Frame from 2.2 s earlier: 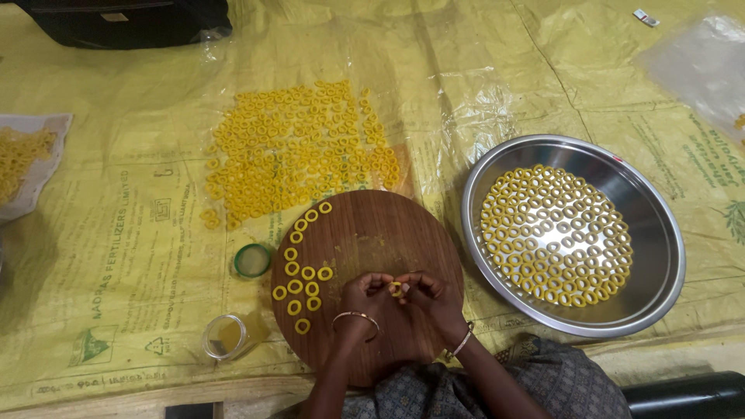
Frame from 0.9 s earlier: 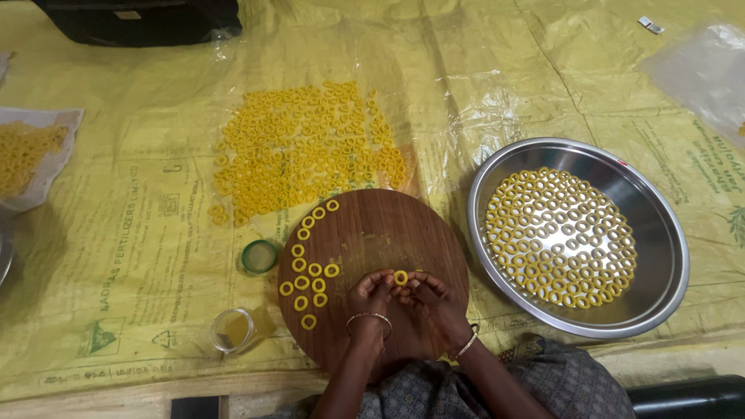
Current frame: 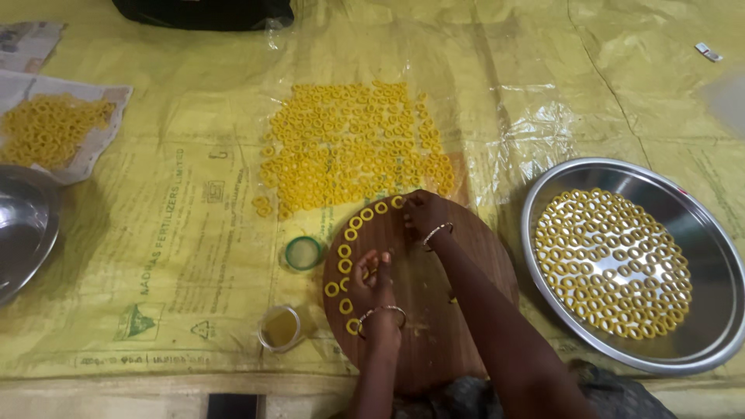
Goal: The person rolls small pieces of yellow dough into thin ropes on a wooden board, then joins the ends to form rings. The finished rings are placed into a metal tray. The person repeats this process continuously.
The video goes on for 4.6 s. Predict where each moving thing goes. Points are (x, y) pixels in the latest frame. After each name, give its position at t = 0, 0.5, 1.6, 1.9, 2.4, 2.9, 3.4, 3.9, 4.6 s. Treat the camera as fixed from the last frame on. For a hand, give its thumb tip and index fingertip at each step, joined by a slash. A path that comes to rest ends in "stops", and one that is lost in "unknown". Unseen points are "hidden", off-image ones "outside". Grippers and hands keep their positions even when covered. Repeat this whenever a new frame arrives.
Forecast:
yellow dough ring: (410, 203) hidden (393, 209) stops
yellow dough rope: (451, 296) (451, 296) (443, 307) (424, 325) (422, 323) (420, 320) hidden hidden (427, 306)
left hand: (384, 255)/(375, 252) (386, 254)/(377, 252) (376, 269)/(369, 259) (334, 287)/(332, 273) (348, 279)/(345, 272) (358, 268)/(358, 262) (352, 275)/(353, 268) (358, 269)/(360, 262) (362, 275)/(365, 272)
right hand: (406, 201)/(404, 203) (396, 201)/(403, 201) (451, 314)/(442, 303) (432, 348)/(430, 313) (401, 246)/(409, 215) (422, 342)/(428, 302) (412, 303)/(415, 264) (406, 275)/(407, 242) (420, 326)/(420, 295)

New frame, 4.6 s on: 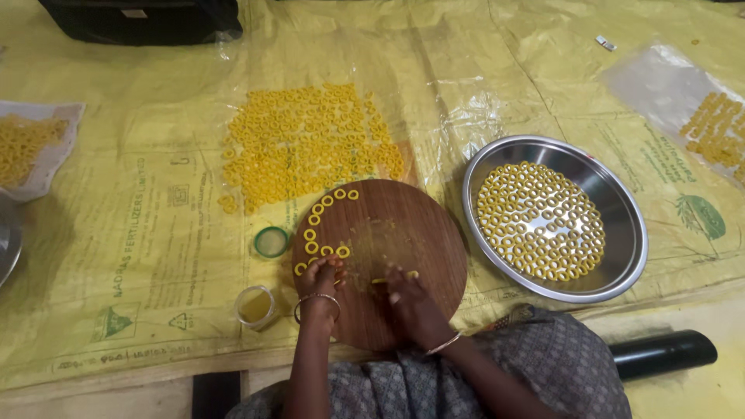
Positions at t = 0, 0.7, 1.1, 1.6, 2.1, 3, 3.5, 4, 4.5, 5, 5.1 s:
yellow dough rope: (396, 277) (396, 270) (398, 276) (400, 274) (401, 271) stops
right hand: (392, 299)/(388, 272) (374, 301)/(369, 271) (377, 308)/(374, 277) (380, 305)/(380, 275) (383, 295)/(383, 267) (389, 293)/(390, 264) (393, 287)/(396, 258) (400, 287)/(403, 258) (404, 296)/(405, 266) (405, 299)/(408, 267) (402, 292)/(406, 260)

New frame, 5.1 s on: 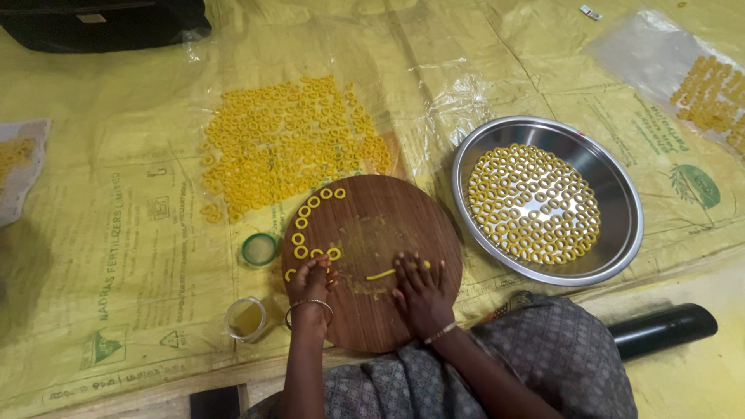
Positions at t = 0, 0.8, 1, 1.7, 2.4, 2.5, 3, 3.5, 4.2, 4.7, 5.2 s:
yellow dough rope: (398, 270) (400, 276) (394, 268) (399, 277) (406, 275) (406, 279) (406, 276) (421, 269) (430, 260) (429, 260) (440, 258)
left hand: (322, 262)/(325, 258) (322, 263)/(325, 259) (321, 266)/(321, 260) (321, 269)/(318, 262) (318, 271)/(315, 265) (319, 272)/(315, 265) (322, 274)/(319, 268) (386, 291)/(380, 277) (404, 271)/(399, 275) (408, 268)/(399, 268) (414, 265)/(409, 261)
right hand: (394, 291)/(397, 259) (401, 300)/(402, 268) (401, 282)/(402, 252) (407, 292)/(406, 263) (413, 292)/(412, 261) (415, 298)/(414, 267) (418, 289)/(417, 261) (445, 289)/(439, 274) (416, 285)/(415, 276) (422, 291)/(418, 283) (434, 270)/(425, 263)

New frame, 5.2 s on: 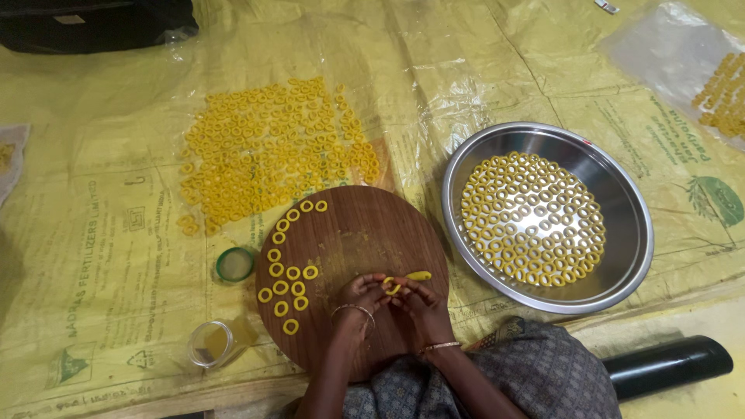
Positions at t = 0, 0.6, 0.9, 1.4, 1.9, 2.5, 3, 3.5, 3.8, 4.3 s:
yellow dough rope: (413, 277) (415, 278) (415, 278) hidden hidden (430, 277) stops
yellow dough ring: hidden hidden (390, 294) (393, 286) (370, 285) (388, 289) (391, 290) stops
left hand: (387, 284)/(383, 278) (388, 286)/(390, 283) (393, 287)/(392, 283) (385, 288)/(384, 280) (367, 283)/(364, 278) (383, 283)/(382, 277) (384, 287)/(384, 284) (381, 283)/(385, 279) (383, 284)/(386, 277) (388, 288)/(382, 274)

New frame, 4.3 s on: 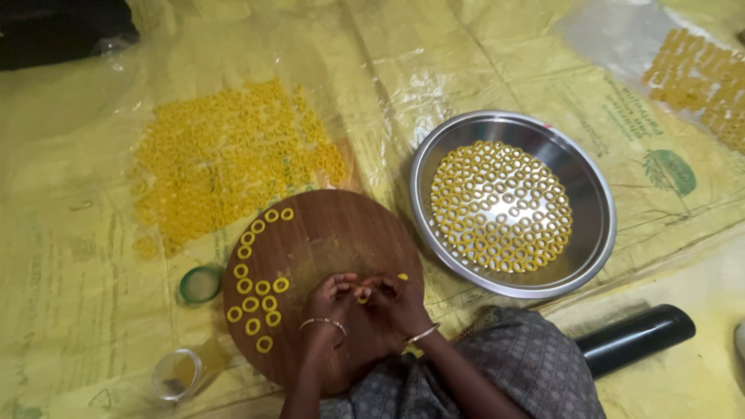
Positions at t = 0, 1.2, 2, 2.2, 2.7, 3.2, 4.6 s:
yellow dough rope: (402, 276) hidden (360, 298) (339, 295) (329, 307) (326, 309) (327, 297)
yellow dough ring: (363, 296) (284, 213) (273, 215) stops
left hand: (361, 289)/(354, 274) (224, 304)/(230, 296) (243, 300)/(251, 294) stops
right hand: (367, 289)/(365, 284) (301, 203)/(304, 202) (374, 306)/(368, 301) (354, 301)/(343, 288) (312, 360)/(298, 324) (313, 358)/(301, 326) (320, 321)/(313, 289)

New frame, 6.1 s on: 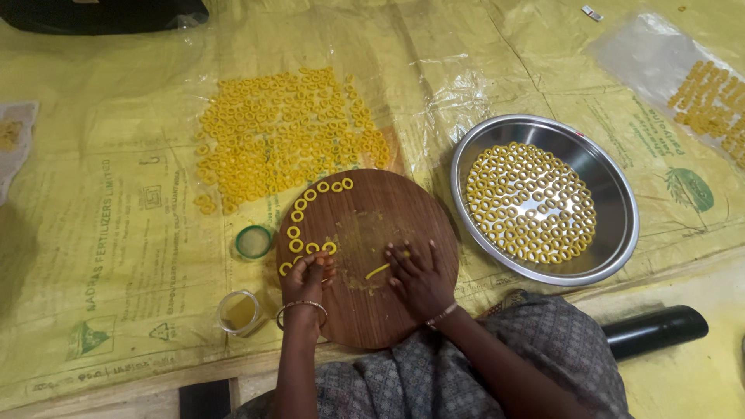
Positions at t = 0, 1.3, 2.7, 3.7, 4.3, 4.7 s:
yellow dough rope: (387, 265) (387, 266) (417, 254) (416, 252) (420, 252) (426, 245)
left hand: (321, 259)/(326, 256) (321, 258)/(327, 256) (404, 260)/(401, 268) (399, 267)/(396, 264) stops
right hand: (392, 279)/(389, 252) (397, 273)/(394, 246) (415, 278)/(414, 274) (419, 264)/(419, 259) (422, 269)/(412, 255) (422, 268)/(419, 247)

